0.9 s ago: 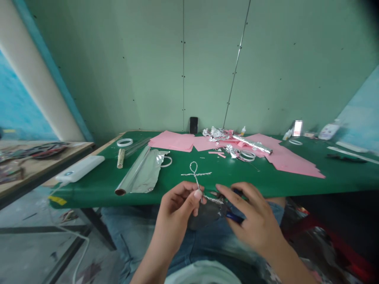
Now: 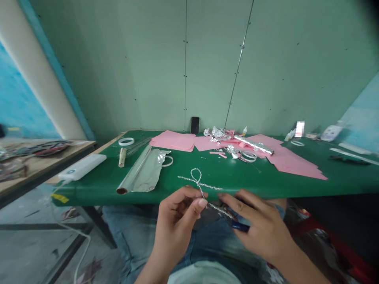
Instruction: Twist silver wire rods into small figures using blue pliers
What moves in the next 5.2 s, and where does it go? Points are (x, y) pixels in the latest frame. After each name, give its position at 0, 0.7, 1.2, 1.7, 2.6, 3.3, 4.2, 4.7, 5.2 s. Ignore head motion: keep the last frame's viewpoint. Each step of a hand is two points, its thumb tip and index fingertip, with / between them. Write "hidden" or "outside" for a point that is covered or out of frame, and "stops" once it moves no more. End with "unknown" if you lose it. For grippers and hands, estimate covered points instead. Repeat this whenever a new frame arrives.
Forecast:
twisted silver wire figure: (201, 192) (197, 185) (201, 187) (200, 184) (201, 187) (195, 189) (197, 189) (201, 192) (205, 195)
blue-handled pliers: (233, 218) (230, 217) (231, 212) (231, 212) (231, 212) (228, 215) (237, 214) (243, 215) (241, 217)
left hand: (205, 197)/(205, 201) (203, 189)/(201, 195) (206, 190)/(205, 196) (204, 186)/(203, 193) (205, 190)/(203, 198) (209, 194)/(200, 200) (208, 192)/(205, 209) (212, 195)/(204, 215) (215, 198)/(207, 216)
right hand: (239, 215)/(217, 198) (228, 214)/(216, 192) (237, 211)/(216, 193) (231, 212)/(217, 190) (237, 210)/(218, 193) (225, 216)/(215, 193) (242, 213)/(222, 195) (249, 214)/(226, 197) (252, 216)/(226, 203)

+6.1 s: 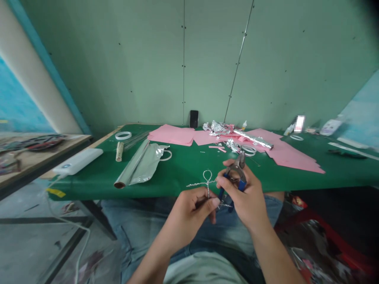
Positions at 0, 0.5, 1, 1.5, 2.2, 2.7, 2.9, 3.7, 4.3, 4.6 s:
twisted silver wire figure: (208, 192) (214, 191) (205, 185) (209, 189) (216, 203) (202, 181) (204, 184) (198, 180) stops
blue-handled pliers: (236, 177) (249, 181) (245, 182) (241, 189) (234, 180) (254, 189) (256, 183) (223, 205) stops
left hand: (219, 197)/(217, 211) (218, 191)/(205, 189) (208, 180)/(194, 183) (206, 179)/(209, 185) (224, 203)/(219, 210) (207, 177)/(201, 189) (209, 180)/(202, 195) (200, 175)/(198, 188) (198, 174)/(195, 187) (199, 178)/(196, 182)
right hand: (220, 176)/(223, 165) (226, 179)/(233, 168) (230, 181)/(231, 169) (225, 186)/(226, 178) (220, 184)/(215, 177) (238, 187)/(240, 174) (237, 179)/(241, 167) (212, 203)/(206, 190) (211, 204)/(206, 187) (215, 204)/(207, 188)

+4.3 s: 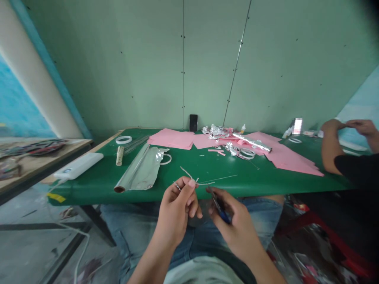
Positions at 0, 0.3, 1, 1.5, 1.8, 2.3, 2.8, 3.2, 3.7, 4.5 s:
blue-handled pliers: (220, 209) (222, 208) (223, 206) (228, 198) (229, 195) (229, 192) (233, 188) (229, 186) (224, 188) (224, 190)
left hand: (197, 178)/(194, 191) (198, 182)/(195, 186) (196, 180)/(197, 190) (199, 183)/(199, 192) (196, 183)/(196, 189) (195, 181)/(194, 188) (190, 179)/(191, 186) (192, 178)/(192, 185) (194, 181)/(194, 190) (196, 179)/(194, 191)
right hand: (210, 208)/(205, 191) (214, 208)/(206, 192) (223, 207)/(216, 185) (230, 196)/(217, 180) (231, 191)/(217, 179) (232, 190)/(218, 179) (241, 186)/(223, 171) (238, 184)/(219, 170) (227, 190)/(209, 177) (228, 190)/(210, 178)

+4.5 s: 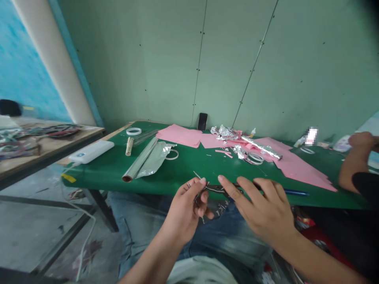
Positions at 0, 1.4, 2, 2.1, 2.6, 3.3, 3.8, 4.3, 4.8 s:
twisted silver wire figure: (203, 184) (205, 193) (207, 198) (207, 198) (208, 202) (205, 189) (203, 187) (202, 185) (205, 188)
blue-handled pliers: (235, 192) (230, 221) (236, 227) (235, 227) (231, 230) (237, 211) (233, 206) (226, 204) (223, 213)
left hand: (207, 177)/(203, 189) (206, 186)/(203, 196) (207, 193)/(204, 198) (206, 193)/(205, 198) (211, 200)/(213, 208) (207, 183)/(204, 193) (207, 181)/(203, 192) (204, 179)/(204, 191) (205, 186)/(206, 194)
right hand: (238, 192)/(221, 177) (216, 223)/(203, 205) (222, 225)/(205, 204) (221, 225)/(204, 209) (227, 246)/(216, 251) (237, 208)/(226, 187) (234, 204)/(223, 183) (228, 201)/(215, 183) (212, 220)/(209, 227)

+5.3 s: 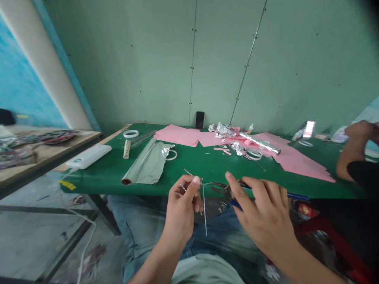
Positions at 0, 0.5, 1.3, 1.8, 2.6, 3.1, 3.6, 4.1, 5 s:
twisted silver wire figure: (200, 184) (197, 182) (196, 181) (202, 183) (193, 180) (201, 188) (201, 187) (201, 186) (199, 184)
blue-handled pliers: (236, 193) (227, 194) (224, 195) (232, 194) (235, 184) (242, 182) (239, 179) (239, 180) (232, 187)
left hand: (201, 175)/(198, 186) (199, 175)/(195, 186) (197, 175)/(195, 183) (204, 178)/(200, 186) (193, 173)/(191, 182) (200, 181)/(201, 192) (199, 182)/(201, 191) (199, 181)/(200, 190) (203, 178)/(200, 189)
right hand: (241, 195)/(228, 177) (231, 194)/(216, 175) (226, 195)/(212, 177) (224, 206)/(209, 191) (237, 181)/(226, 167) (229, 182)/(218, 178) (230, 179)/(214, 175) (231, 180)/(214, 175) (236, 183)/(219, 171)

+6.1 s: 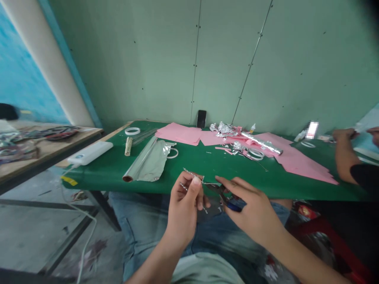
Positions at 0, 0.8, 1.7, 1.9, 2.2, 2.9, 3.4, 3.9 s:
twisted silver wire figure: (199, 182) (202, 187) (204, 190) (206, 191) (211, 193) (209, 192) (215, 197) (208, 192)
blue-handled pliers: (231, 199) (236, 202) (219, 211) (220, 212) (222, 212) (221, 211) (226, 215) (230, 214)
left hand: (199, 176)/(197, 184) (198, 174)/(204, 182) (200, 179)/(201, 192) (203, 180)/(203, 194) (208, 185)/(208, 200) (208, 181)/(205, 192) (219, 184)/(213, 198) (206, 178)/(206, 191)
right hand: (227, 200)/(214, 178) (227, 202)/(214, 183) (215, 214)/(206, 194) (214, 215)/(205, 198) (216, 214)/(208, 198) (210, 210)/(209, 187) (223, 211)/(214, 189) (226, 211)/(224, 193)

